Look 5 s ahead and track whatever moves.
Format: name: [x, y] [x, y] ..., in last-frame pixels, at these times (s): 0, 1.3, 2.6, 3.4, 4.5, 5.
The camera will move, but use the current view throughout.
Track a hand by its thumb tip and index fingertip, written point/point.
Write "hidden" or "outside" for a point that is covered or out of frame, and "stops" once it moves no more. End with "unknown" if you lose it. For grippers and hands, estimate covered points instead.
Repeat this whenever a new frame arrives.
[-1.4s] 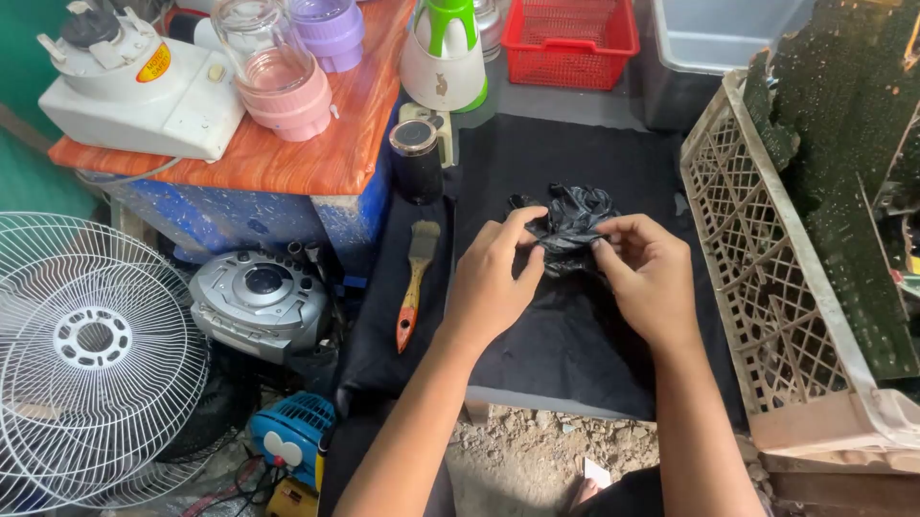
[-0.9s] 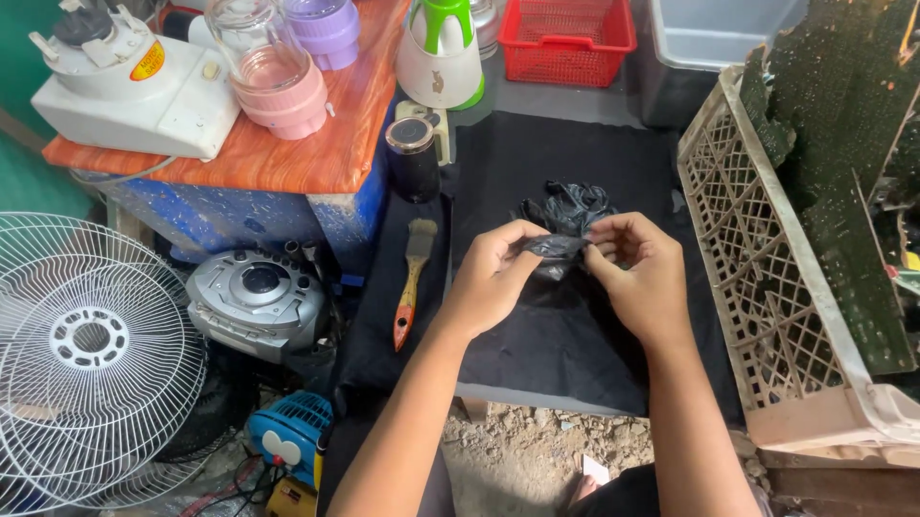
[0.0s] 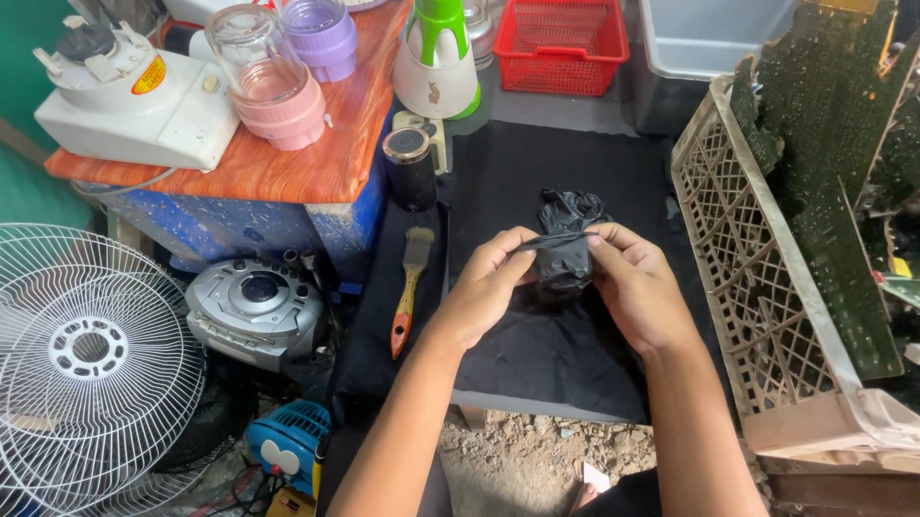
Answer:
black rubber glove: [562, 258] [559, 255] [556, 254] [547, 259] [541, 260] [560, 270]
left hand: [535, 250]/[556, 249] [557, 258]/[559, 240] [539, 253]/[553, 236] [528, 250]/[538, 254] [520, 242]/[533, 242] [552, 269]/[541, 268]

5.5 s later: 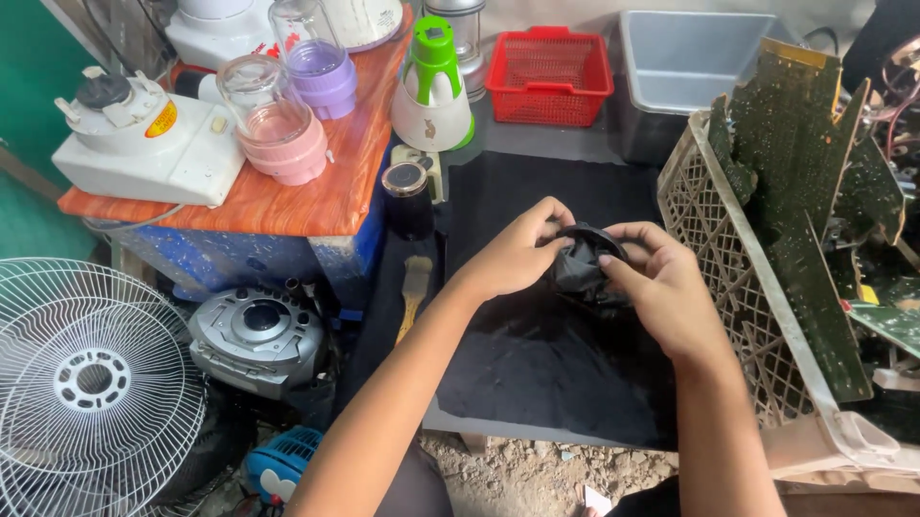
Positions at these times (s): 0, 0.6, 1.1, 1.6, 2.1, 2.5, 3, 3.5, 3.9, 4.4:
black rubber glove: [584, 264] [551, 255] [559, 259] [565, 246] [569, 252] [576, 247] [568, 246] [577, 245] [572, 243] [564, 248]
left hand: [567, 242]/[574, 232] [541, 236]/[549, 249] [544, 236]/[549, 253] [536, 218]/[550, 231] [559, 213]/[560, 227] [560, 213]/[563, 211] [549, 219]/[552, 221] [582, 244]/[566, 217] [559, 233]/[561, 235] [543, 235]/[548, 235]
right hand: [597, 259]/[597, 233] [571, 257]/[560, 241] [589, 263]/[573, 240] [593, 236]/[588, 228] [589, 251]/[586, 233] [604, 245]/[600, 234] [576, 248]/[584, 237] [606, 229]/[607, 231] [600, 226]/[599, 224] [586, 250]/[586, 250]

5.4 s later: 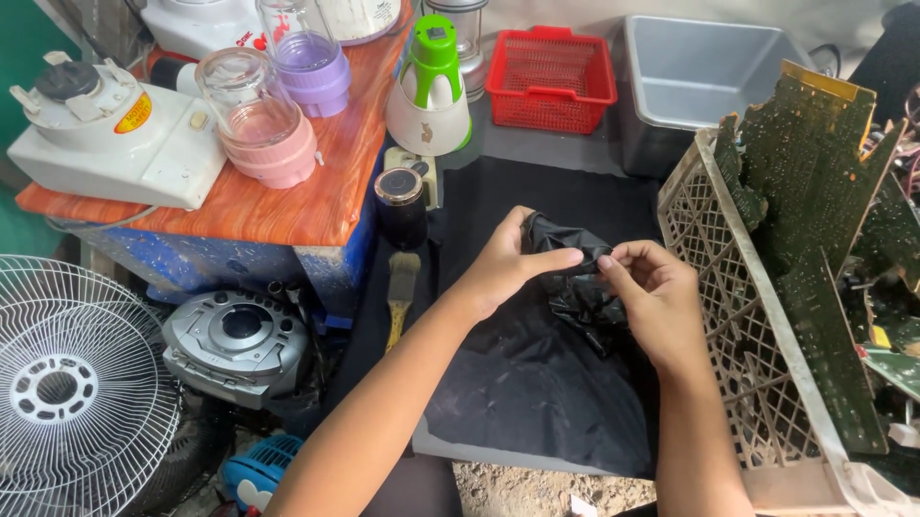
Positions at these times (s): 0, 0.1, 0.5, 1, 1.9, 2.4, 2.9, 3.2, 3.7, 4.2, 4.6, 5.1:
left hand: [575, 257]/[553, 234] [573, 257]/[554, 240] [556, 238]/[552, 238] [572, 264]/[552, 254] [562, 245]/[543, 232] [569, 240]/[553, 234] [570, 233]/[551, 224] [566, 235]/[537, 221] [558, 237]/[539, 230] [567, 241]/[540, 235] [574, 252]/[551, 242] [575, 248]/[554, 241]
right hand: [603, 259]/[607, 260] [602, 261]/[606, 261] [601, 263]/[609, 252] [598, 260]/[605, 255] [592, 267]/[603, 259] [595, 265]/[599, 260] [595, 266]/[599, 264] [591, 270]/[593, 266] [580, 272]/[589, 260] [587, 267]/[587, 266] [585, 265]/[588, 259] [592, 261]/[593, 265]

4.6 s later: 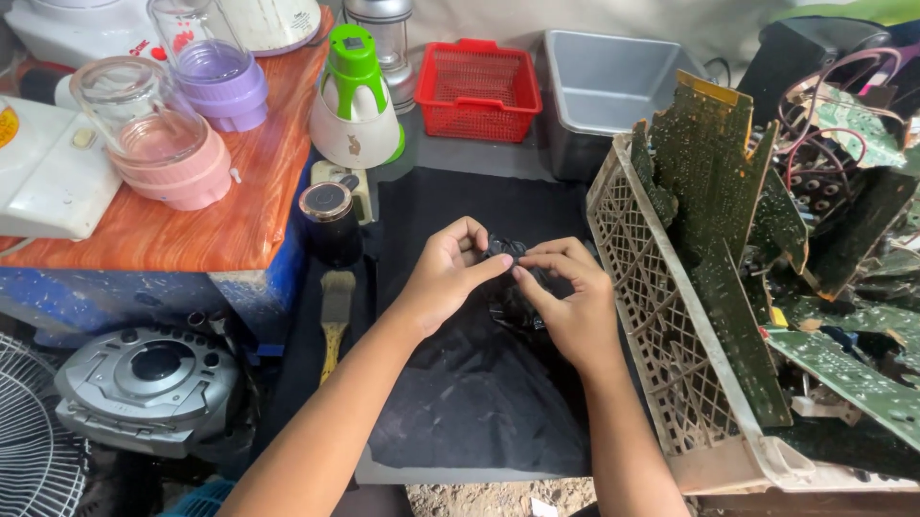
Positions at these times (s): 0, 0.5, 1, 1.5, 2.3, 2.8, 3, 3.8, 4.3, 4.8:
left hand: [506, 259]/[482, 251] [506, 255]/[485, 249] [518, 280]/[494, 243] [513, 279]/[498, 244] [483, 262]/[490, 238] [504, 278]/[498, 240] [488, 272]/[497, 241] [481, 269]/[489, 234] [509, 264]/[490, 233] [513, 264]/[494, 235]
right hand: [516, 271]/[519, 265] [523, 267]/[524, 270] [527, 265]/[526, 272] [530, 267]/[526, 273] [505, 287]/[527, 272] [522, 270]/[522, 271] [525, 269]/[522, 272] [510, 273]/[526, 269] [515, 272]/[523, 273] [526, 271]/[518, 281]

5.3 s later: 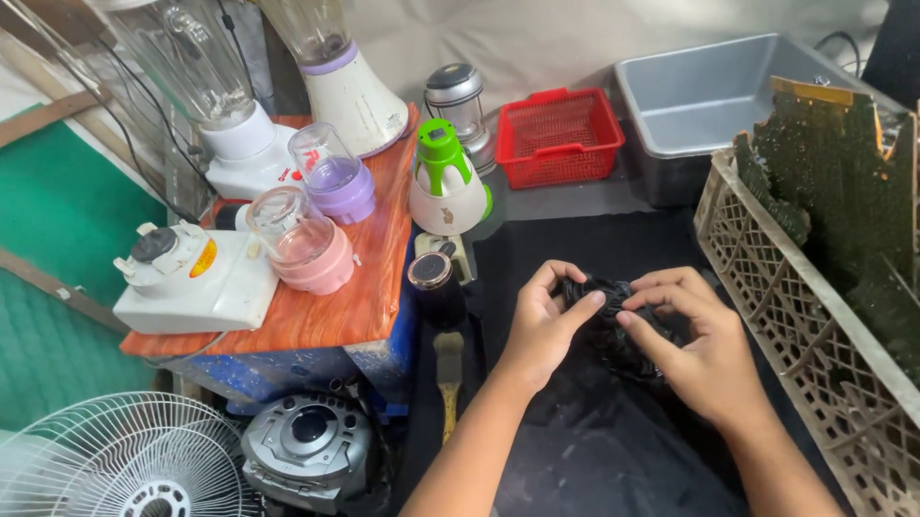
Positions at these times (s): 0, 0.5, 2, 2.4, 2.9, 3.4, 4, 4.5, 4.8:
left hand: [600, 295]/[581, 286] [606, 301]/[586, 288] [612, 312]/[593, 276] [617, 321]/[592, 275] [589, 281]/[584, 285] [604, 297]/[586, 294] [585, 285]/[577, 299] [601, 301]/[590, 292] [596, 299]/[588, 290]
right hand: [625, 319]/[623, 308] [623, 321]/[622, 326] [650, 305]/[641, 262] [627, 323]/[623, 320] [619, 335]/[625, 337] [620, 327]/[623, 326] [624, 328]/[626, 329] [624, 329]/[625, 328] [620, 329]/[631, 318]

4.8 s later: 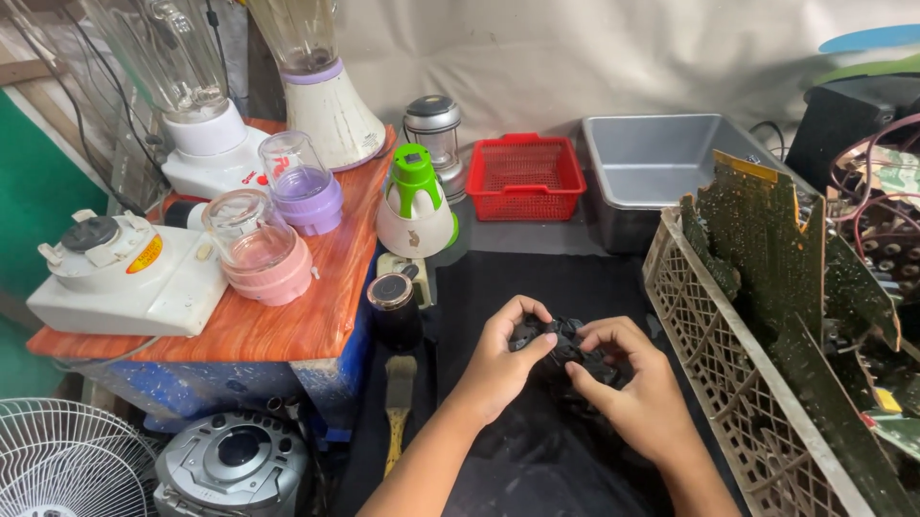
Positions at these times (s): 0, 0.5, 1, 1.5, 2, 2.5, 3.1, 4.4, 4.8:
left hand: [554, 336]/[547, 327] [547, 338]/[542, 322] [547, 340]/[549, 325] [538, 330]/[539, 319] [539, 333]/[547, 319] [575, 368]/[560, 324] [554, 351]/[554, 323] stops
right hand: [572, 368]/[584, 359] [569, 366]/[572, 365] [571, 358]/[579, 357] [571, 358]/[575, 358] [586, 343]/[582, 349] [579, 342]/[579, 351] [571, 352]/[578, 350] [577, 361]/[573, 356] [571, 361]/[572, 355]

